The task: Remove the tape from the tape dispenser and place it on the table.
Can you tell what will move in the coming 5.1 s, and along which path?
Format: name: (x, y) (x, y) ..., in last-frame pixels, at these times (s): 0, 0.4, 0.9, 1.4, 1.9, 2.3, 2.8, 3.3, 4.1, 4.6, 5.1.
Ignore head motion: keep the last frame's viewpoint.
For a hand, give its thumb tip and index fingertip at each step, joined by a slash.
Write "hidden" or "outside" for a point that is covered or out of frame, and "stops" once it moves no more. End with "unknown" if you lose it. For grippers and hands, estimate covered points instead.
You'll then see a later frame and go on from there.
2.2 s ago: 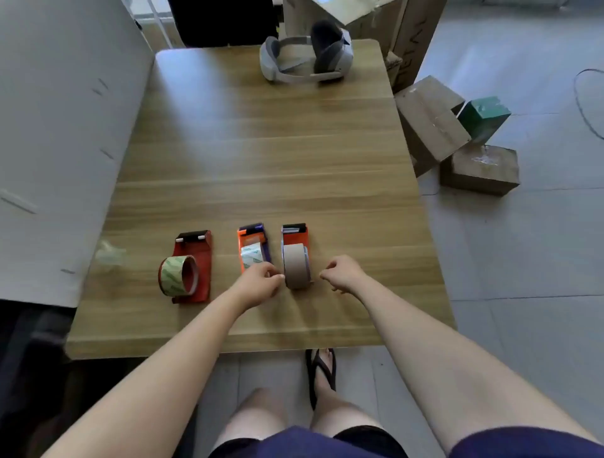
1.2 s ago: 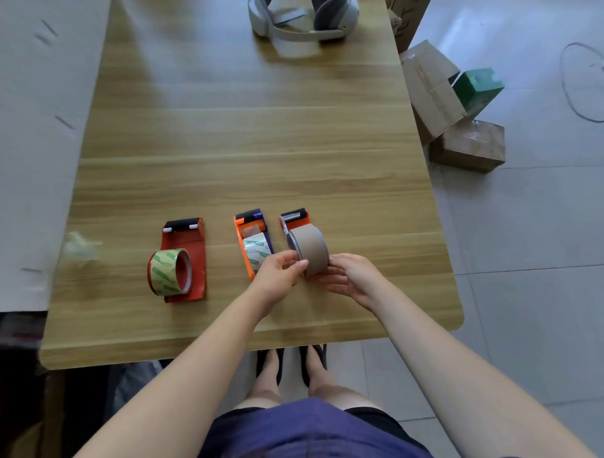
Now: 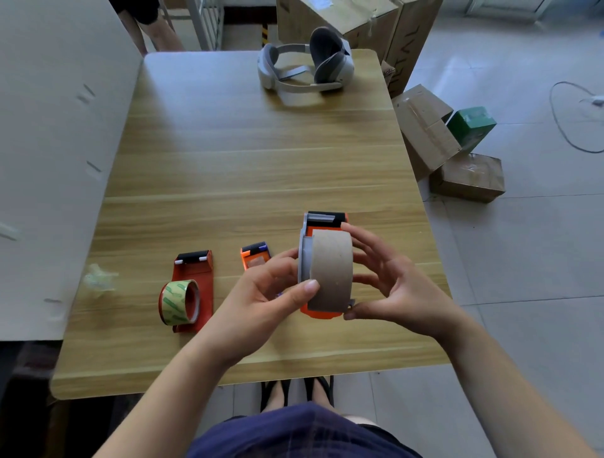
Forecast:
orange and gray tape dispenser: (315, 257) (305, 265) (296, 269) (315, 273) (326, 260) (321, 253) stops
orange and blue tape dispenser: (256, 257) (256, 257) (256, 257) (256, 257) (256, 257) (256, 257) (256, 257) (256, 257) (258, 272) stops
brown tape roll: (330, 270) (329, 277) (328, 281) (374, 279) (413, 284) (428, 293) (415, 295) stops
left hand: (313, 287)/(327, 273) (315, 300)/(311, 287) (312, 302)/(307, 281) (324, 284)/(300, 288) (341, 270)/(312, 277) (337, 274)/(304, 262) (324, 284)/(298, 268) (243, 263)/(230, 252) (252, 290)/(256, 296) (253, 283)/(255, 284) (252, 273)/(258, 274)
right hand: (345, 320)/(334, 227) (344, 326)/(335, 241) (330, 335)/(326, 235) (365, 310)/(383, 238) (401, 301)/(429, 253) (413, 306)/(445, 264) (400, 308)/(429, 270) (332, 256)/(356, 223) (272, 284)/(278, 279) (262, 284)/(274, 272) (264, 286)/(265, 247)

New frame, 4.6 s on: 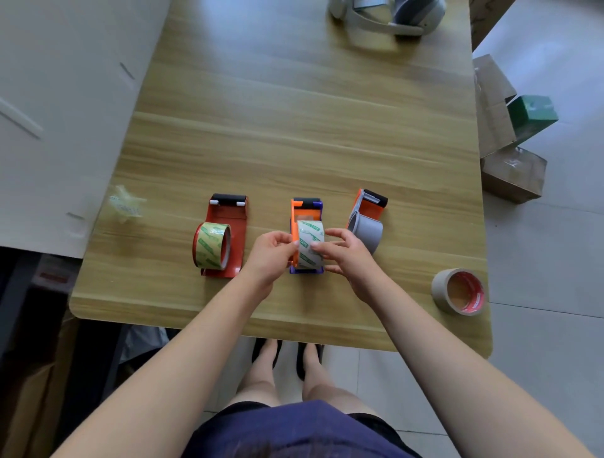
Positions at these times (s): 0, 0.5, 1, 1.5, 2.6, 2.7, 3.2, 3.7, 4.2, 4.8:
orange and blue tape dispenser: (306, 234) (315, 235) (323, 231) (310, 241) (305, 240) stops
white tape roll with green print: (310, 243) (322, 240) (368, 238) (456, 235) (457, 235) (457, 236) (456, 240) stops
left hand: (297, 243)/(300, 244) (307, 234)/(311, 235) (312, 230)/(311, 231) (298, 252)/(298, 252) (295, 239)/(286, 231) (297, 234)/(287, 226) (255, 208)/(260, 206) (109, 126)/(109, 126) (140, 223)/(139, 228) (193, 247)/(202, 242)
right hand: (309, 247)/(319, 236) (322, 251)/(326, 207) (371, 251)/(363, 208) (450, 240)/(468, 211) (436, 241)/(461, 221) (436, 242)/(462, 221) (433, 162)/(433, 165) (314, 123)/(321, 122) (249, 222)/(253, 220) (230, 249)/(236, 251)

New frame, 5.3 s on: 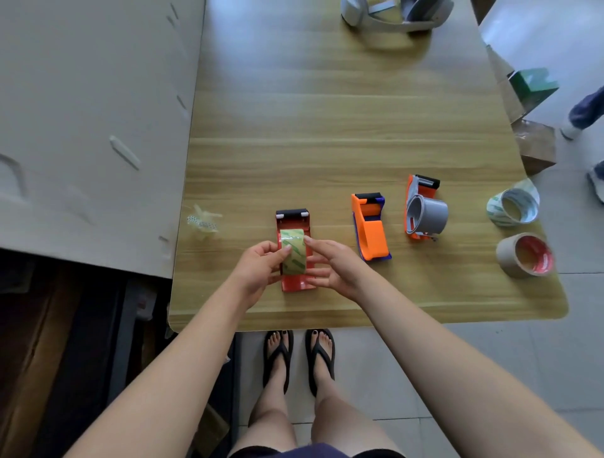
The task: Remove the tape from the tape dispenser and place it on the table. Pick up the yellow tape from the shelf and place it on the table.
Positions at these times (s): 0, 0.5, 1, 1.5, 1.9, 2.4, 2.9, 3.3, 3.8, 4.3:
red tape dispenser: (294, 250) (295, 263) (293, 252) (286, 241) stops
yellow-green printed tape roll: (293, 251) (305, 252) (342, 234) (414, 214) (522, 181) (578, 153) (518, 158) (525, 157) (596, 157) hidden
left hand: (290, 249)/(288, 255) (288, 242)/(286, 253) (282, 262)/(282, 264) (274, 220)/(263, 216) (345, 166)/(350, 166) (460, 160)/(469, 159) (433, 155)/(438, 157) (427, 160)/(429, 162) (362, 100)/(343, 103) unknown
right hand: (301, 242)/(302, 248) (307, 244)/(306, 247) (342, 227)/(348, 222) (402, 213)/(427, 187) (506, 180)/(537, 152) (544, 164)/(568, 138) (491, 167)/(515, 150) (494, 157)/(513, 149) (474, 81)/(461, 68) unknown

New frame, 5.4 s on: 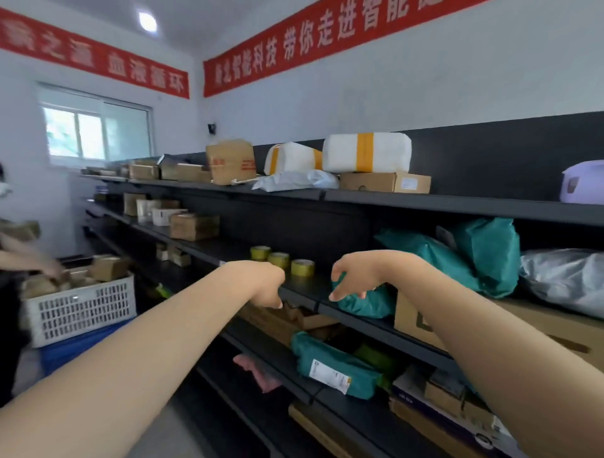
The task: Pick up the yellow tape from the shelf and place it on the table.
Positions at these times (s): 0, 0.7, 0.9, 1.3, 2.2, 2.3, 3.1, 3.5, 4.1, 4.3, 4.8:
yellow tape roll: (303, 268) (303, 268) (303, 268) (303, 268) (303, 268) (303, 268) (303, 268) (303, 269) (307, 272) (307, 272) (318, 265)
yellow tape roll: (278, 260) (278, 260) (278, 260) (278, 260) (278, 260) (278, 260) (278, 260) (278, 260) (284, 262) (285, 262) (294, 251)
yellow tape roll: (261, 253) (261, 253) (261, 253) (261, 253) (261, 253) (261, 253) (261, 253) (260, 253) (269, 258) (271, 257) (281, 247)
left hand: (281, 303)/(266, 297) (173, 304)/(164, 306) (166, 304)/(158, 304) (160, 286)/(155, 285) (208, 249)/(210, 248) (213, 245)/(215, 244) (262, 247)/(273, 243) (264, 253)/(280, 248) (282, 254)/(284, 252) (282, 256)/(284, 252) (293, 244)/(298, 238)
right hand: (325, 298)/(333, 286) (229, 291)/(234, 284) (216, 286)/(224, 280) (214, 271)/(221, 267) (233, 237)/(237, 234) (236, 235)/(241, 232) (286, 251)/(295, 244) (286, 260)/(296, 253) (291, 260)/(309, 254) (293, 260)/(307, 254) (304, 247)/(315, 244)

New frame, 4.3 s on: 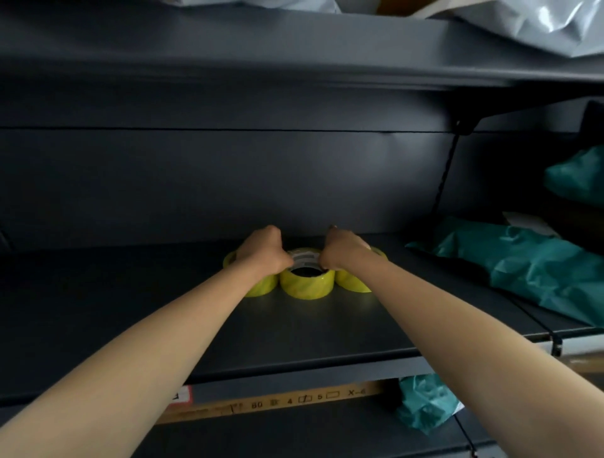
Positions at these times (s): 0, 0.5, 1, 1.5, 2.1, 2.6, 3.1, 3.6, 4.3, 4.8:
yellow tape roll: (359, 273) (431, 257) outside hidden hidden hidden hidden hidden outside outside
yellow tape roll: (307, 275) (371, 250) outside hidden hidden hidden hidden outside outside outside
yellow tape roll: (253, 278) (317, 248) outside hidden outside outside outside outside outside outside
left hand: (290, 264)/(281, 252) (362, 232)/(355, 212) outside unknown
right hand: (324, 261)/(331, 235) (403, 231)/(409, 214) outside unknown

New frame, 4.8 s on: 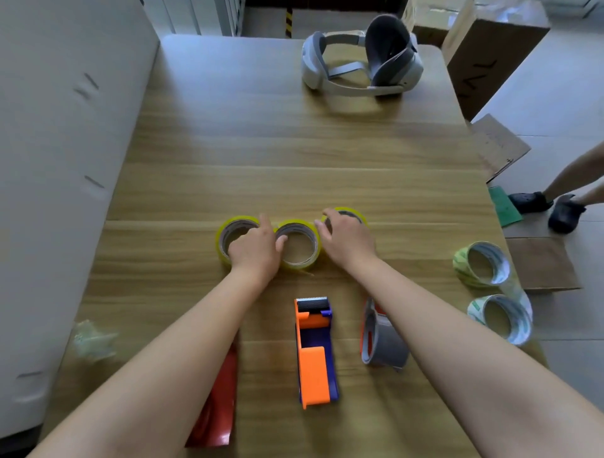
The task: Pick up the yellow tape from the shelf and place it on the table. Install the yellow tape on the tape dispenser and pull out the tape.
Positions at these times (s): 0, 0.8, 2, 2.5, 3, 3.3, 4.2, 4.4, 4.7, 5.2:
orange and gray tape dispenser: (382, 338) (382, 338) (409, 361) (428, 377) (443, 416) (440, 423) outside stops
yellow tape roll: (344, 227) (386, 232) (436, 374) (447, 374) (446, 387) (462, 396) (454, 386) (449, 394) (450, 397) (462, 420)
left hand: (282, 232)/(262, 220) (373, 286)/(361, 299) (387, 329)/(398, 343) (387, 329)/(401, 347) (384, 340)/(403, 360) (372, 343)/(392, 357) (404, 344)/(416, 346) (469, 406)/(470, 380) (454, 445)/(474, 382) (466, 444)/(484, 388)
right hand: (319, 219)/(326, 209) (372, 247)/(391, 204) (441, 409)/(435, 330) (453, 426)/(442, 328) (450, 453)/(447, 339) (478, 452)/(485, 328) (493, 392)/(434, 348) (478, 392)/(424, 350) (468, 358)/(410, 359) (490, 373)/(446, 354)

